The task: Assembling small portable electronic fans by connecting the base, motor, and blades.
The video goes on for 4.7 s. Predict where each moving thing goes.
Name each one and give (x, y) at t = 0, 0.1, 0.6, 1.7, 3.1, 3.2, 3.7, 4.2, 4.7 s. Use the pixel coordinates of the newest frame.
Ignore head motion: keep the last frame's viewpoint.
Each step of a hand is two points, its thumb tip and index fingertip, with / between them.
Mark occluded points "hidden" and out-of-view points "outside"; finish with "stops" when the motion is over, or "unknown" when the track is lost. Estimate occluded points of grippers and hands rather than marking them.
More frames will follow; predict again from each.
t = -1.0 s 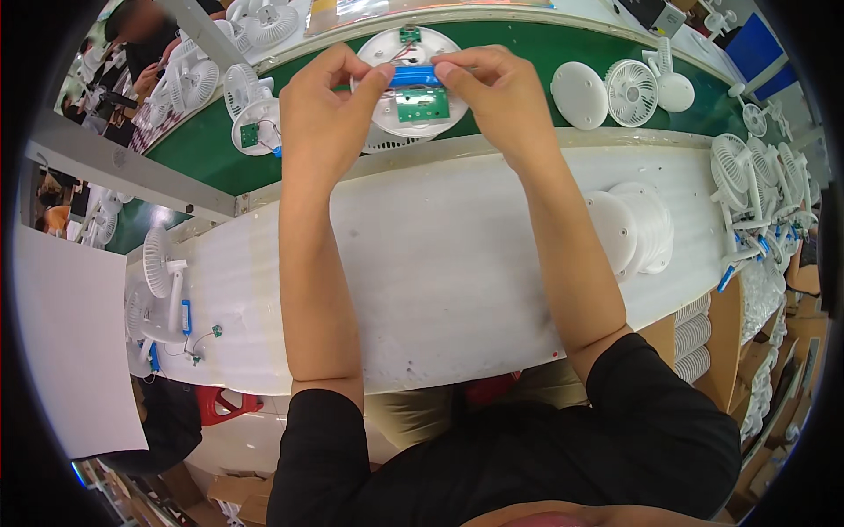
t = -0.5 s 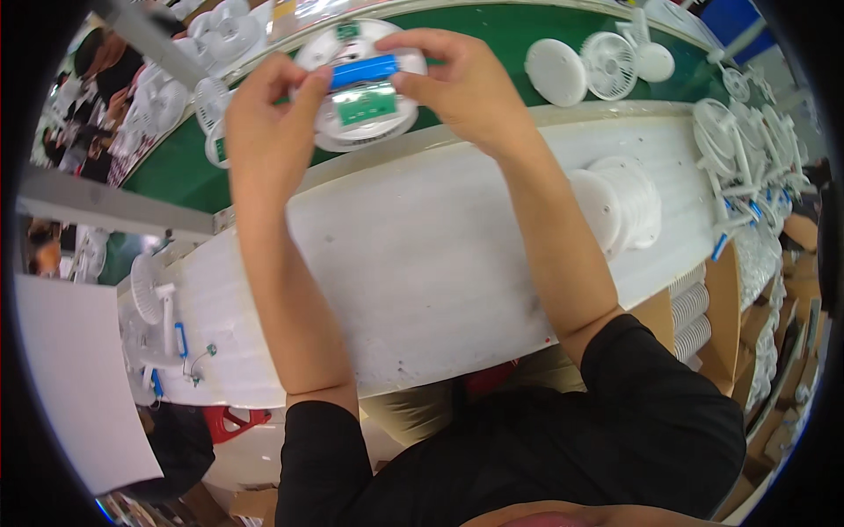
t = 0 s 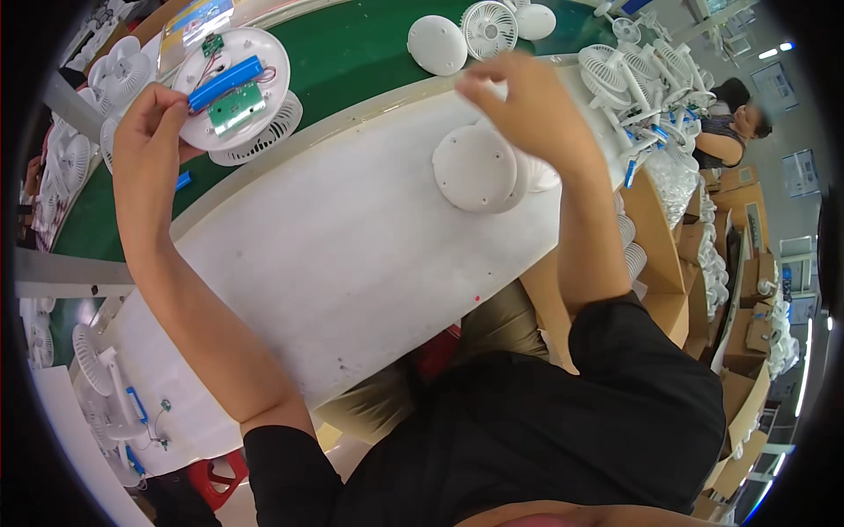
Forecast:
white portable desk fan: (240, 97) (241, 95) (243, 87) (294, 48) outside outside (173, 133) (181, 147) (191, 127)
round white base cover: (473, 167) (474, 169) (414, 149) (279, 31) (315, 70) (287, 61) (146, 236) (128, 255) (176, 265)
left hand: (178, 99)/(187, 106) (184, 96)/(191, 103) (197, 96)/(201, 88) (277, 60)/(234, 23) (263, 134)/(239, 31) (169, 104)/(224, 27) unknown
right hand: (462, 94)/(472, 76) (472, 139)/(484, 116) (431, 129)/(422, 93) (314, 6)/outside (302, 118)/outside (280, 113)/outside (164, 198)/(137, 146) (158, 254)/(111, 141) (171, 242)/(153, 136)

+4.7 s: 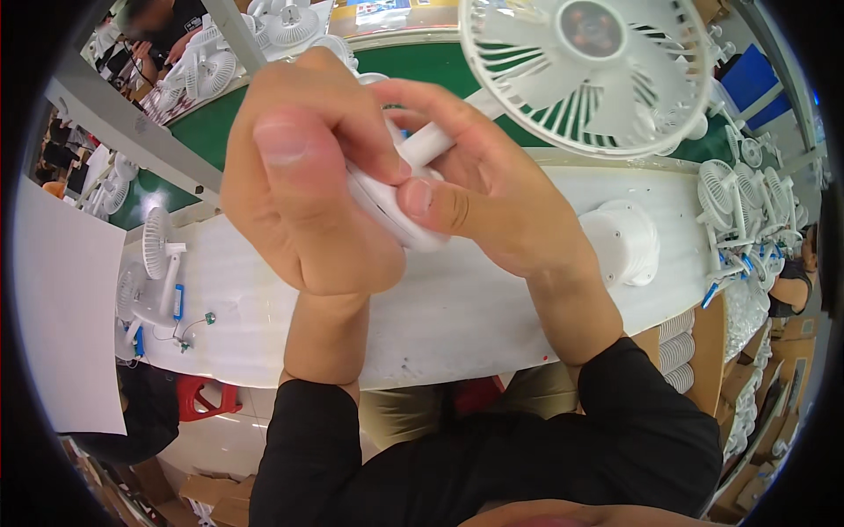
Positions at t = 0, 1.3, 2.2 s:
white portable desk fan: (455, 125) (477, 135) (503, 123)
round white base cover: (382, 217) hidden (351, 216)
left hand: (241, 141)/(350, 133) (270, 109)/(374, 118) (155, 215)/(301, 31)
right hand: (391, 198)/(367, 98) (410, 258)/(381, 79) (385, 310)/(396, 40)

